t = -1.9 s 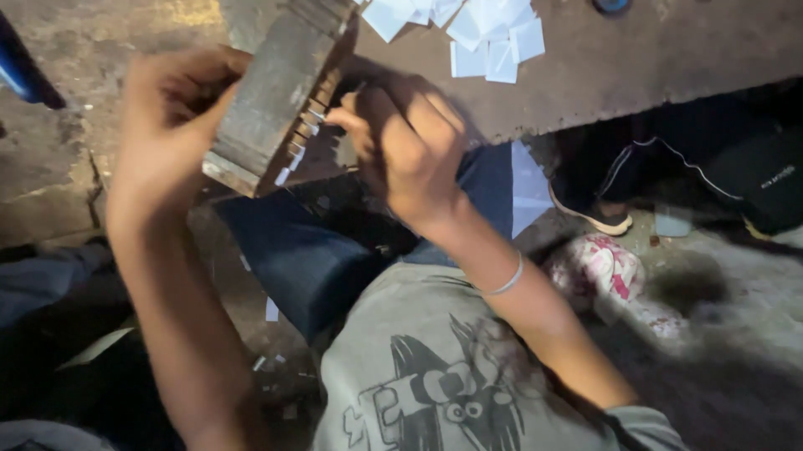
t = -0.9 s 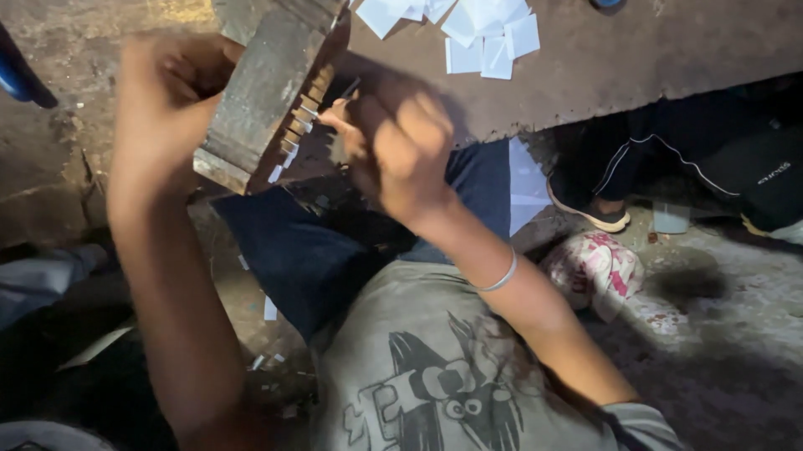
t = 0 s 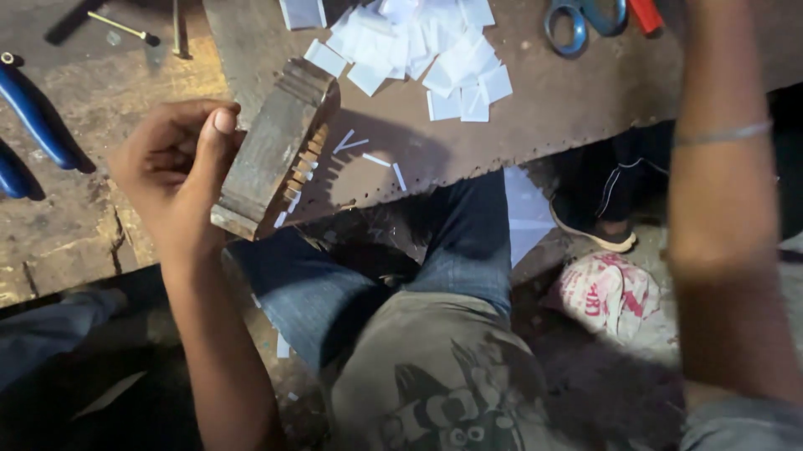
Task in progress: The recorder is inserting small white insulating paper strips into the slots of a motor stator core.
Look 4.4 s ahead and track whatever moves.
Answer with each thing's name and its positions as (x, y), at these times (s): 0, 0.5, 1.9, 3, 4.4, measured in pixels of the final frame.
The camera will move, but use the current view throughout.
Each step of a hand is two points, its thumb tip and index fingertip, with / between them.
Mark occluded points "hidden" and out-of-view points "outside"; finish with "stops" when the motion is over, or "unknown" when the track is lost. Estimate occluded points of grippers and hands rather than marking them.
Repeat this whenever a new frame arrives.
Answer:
large dark metal scissors: hidden hidden (457, 238) (448, 221) (496, 252)
small white paper piece: (443, 104) (443, 104) (443, 104) (443, 104) (427, 116)
left hand: (224, 116)/(226, 121) (242, 282)/(250, 281) (465, 210)/(467, 175) (425, 186)/(450, 157) (438, 128)/(410, 115)

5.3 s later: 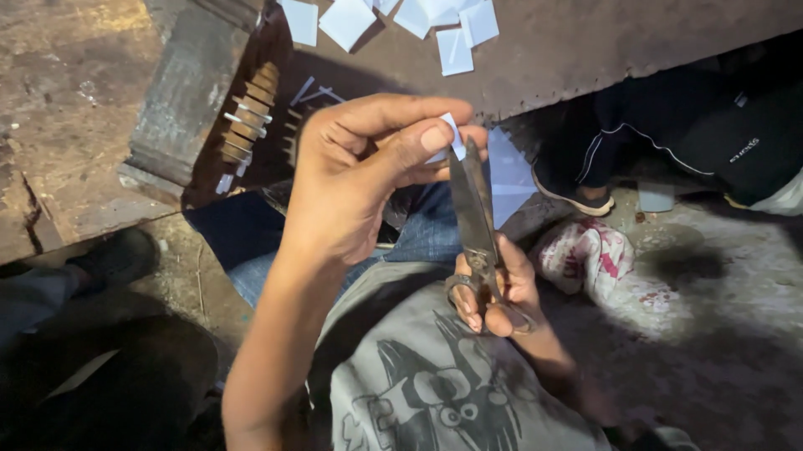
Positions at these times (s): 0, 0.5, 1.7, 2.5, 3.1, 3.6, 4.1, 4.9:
metal motor stator core: (207, 100) (207, 100) (207, 100) (207, 100) (207, 100) (207, 100) (195, 110) (188, 111)
large dark metal scissors: (479, 244) (470, 232) (473, 243) (574, 38) (575, 27) stops
small white paper piece: (448, 137) (440, 141) (457, 152) (436, 129) (438, 211) (338, 142) (255, 110) hidden
left hand: (439, 131)/(457, 105) (440, 128)/(458, 111) (449, 142)/(467, 124) (409, 137)/(417, 147) (430, 256)/(436, 216) (118, 224)/(113, 205) (168, 57)/(167, 41) (83, 94)/(66, 66)
right hand: (502, 326)/(506, 243) (465, 312)/(489, 218) (474, 322)/(494, 234) (571, 115)/(570, 82) (460, 208)/(455, 196) (354, 149)/(363, 120) (288, 125)/(279, 104) (344, 86)/(364, 77)

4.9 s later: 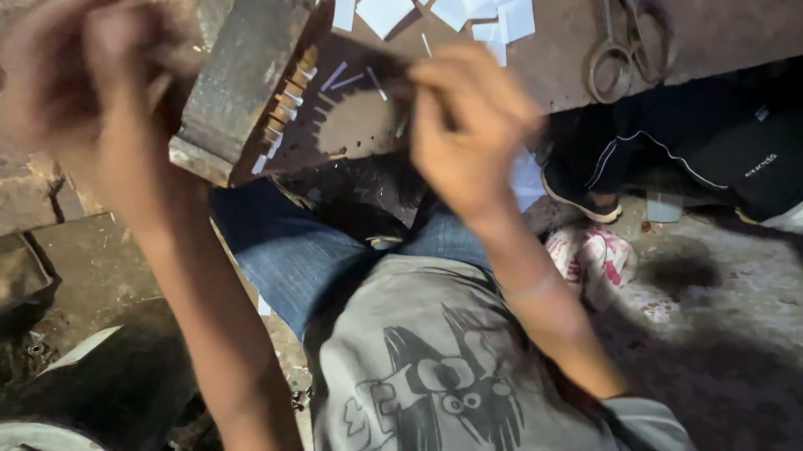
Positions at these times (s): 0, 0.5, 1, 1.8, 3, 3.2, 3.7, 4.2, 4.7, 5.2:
large dark metal scissors: (626, 38) (615, 53) (546, 199) (497, 238) (486, 248) (488, 244) (500, 219) (612, 55) (622, 33) (622, 33)
small white paper piece: (489, 40) (482, 38) (487, 51) (478, 129) (455, 134) (464, 139) (450, 128) (449, 132) (464, 181) (427, 210)
left hand: (143, 66)/(128, 38) (498, 79)/(502, 22) (481, 46)/(471, 31) (467, 126)/(478, 104) (441, 134)/(454, 107) (449, 138)/(461, 114) (440, 115)/(454, 98) (427, 145)/(426, 131) (460, 222)/(461, 193) (422, 212)/(408, 205)
right hand: (395, 76)/(416, 68) (621, 78)/(642, 45) (520, 258)/(517, 235) (508, 320)/(523, 224) (500, 322)/(510, 233) (490, 318)/(507, 226) (500, 290)/(522, 204) (610, 105)/(600, 66) (479, 192)/(475, 172) (430, 243)/(431, 189)

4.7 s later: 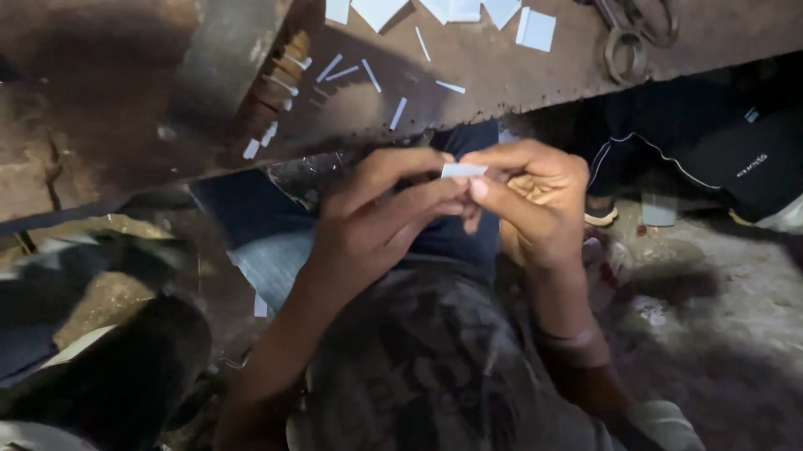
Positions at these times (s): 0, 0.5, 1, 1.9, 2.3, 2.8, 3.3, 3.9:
metal motor stator core: (238, 70) (238, 70) (240, 71) (239, 76) (238, 77) (240, 80) (239, 77) (259, 70)
small white paper piece: (463, 172) (426, 199) (318, 64) (310, 53) (307, 55) (316, 56) (301, 50) (308, 56)
left hand: (459, 211)/(460, 181) (421, 200)/(407, 192) outside (249, 58)/(228, 28) (242, 59)/(218, 30) (227, 45)/(197, 14) (230, 34)/(210, 10) (234, 194)/(214, 181)
right hand: (478, 182)/(474, 163) (429, 233)/(430, 178) (367, 79)/(353, 65) (339, 75)/(339, 67) (344, 96)/(361, 74) (308, 76)/(346, 61) unknown

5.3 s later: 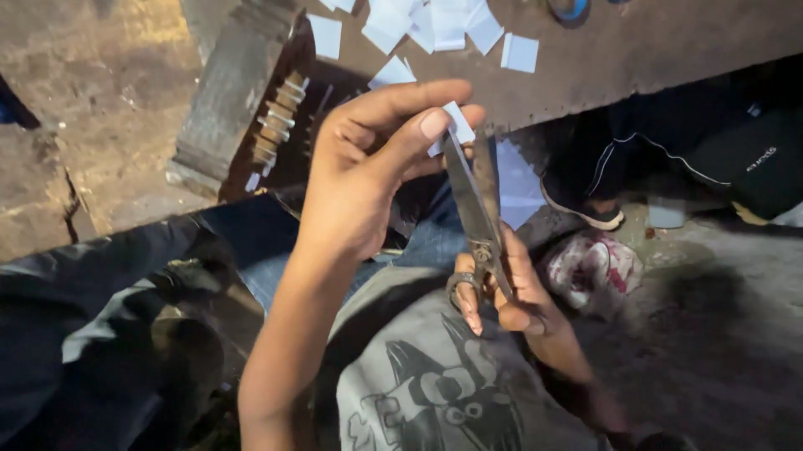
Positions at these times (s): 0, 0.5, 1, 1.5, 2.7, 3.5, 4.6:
large dark metal scissors: (483, 244) (483, 267) (493, 257) (480, 268) (529, 208) (560, 87) (560, 87)
small white paper piece: (452, 127) (448, 167) (430, 146) (442, 149) (435, 154) (452, 196) (434, 245)
left hand: (431, 119)/(452, 86) (443, 157)/(456, 132) (436, 141)/(431, 109) (428, 150)/(444, 115) (435, 157)/(451, 133) (428, 195)/(425, 181) (441, 261)/(424, 243)
right hand: (526, 327)/(497, 218) (514, 344)/(503, 244) (489, 329)/(509, 232) (504, 338)/(491, 235) (500, 261)/(538, 181) (481, 193)/(470, 197) (461, 231)/(455, 223)

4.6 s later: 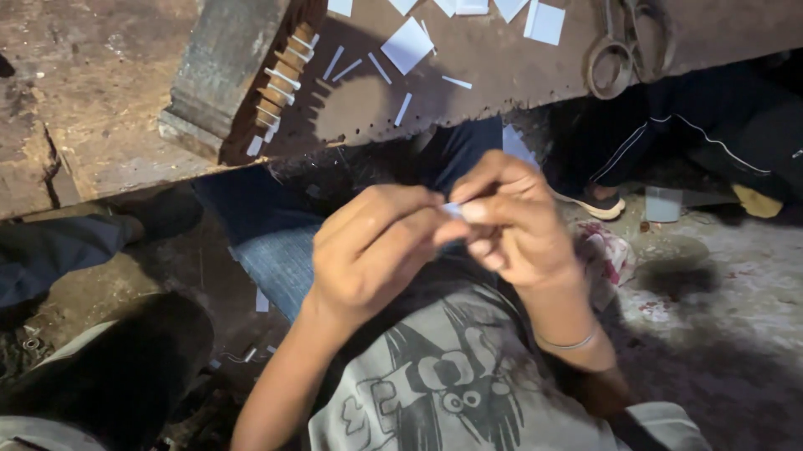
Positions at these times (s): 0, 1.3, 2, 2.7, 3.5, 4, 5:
metal motor stator core: (243, 73) (271, 38) (259, 44) (257, 48) (238, 39) (248, 66) (243, 54)
large dark metal scissors: (625, 43) (625, 43) (625, 43) (625, 43) (625, 43) (625, 43) (603, 38)
small white paper piece: (453, 212) (325, 73) (313, 65) (321, 78) hidden hidden hidden
left hand: (461, 228)/(448, 206) (217, 82)/(210, 49) (240, 40)/outside (258, 34)/outside (239, 32)/(216, 90) (211, 184)/(188, 55) (420, 75)/(420, 12)
right hand: (480, 200)/(473, 192) (354, 89)/(343, 67) (325, 69)/(337, 48) (334, 67)/(374, 49) (324, 91)/(351, 81) (311, 106)/(338, 89) (590, 82)/(614, 44)

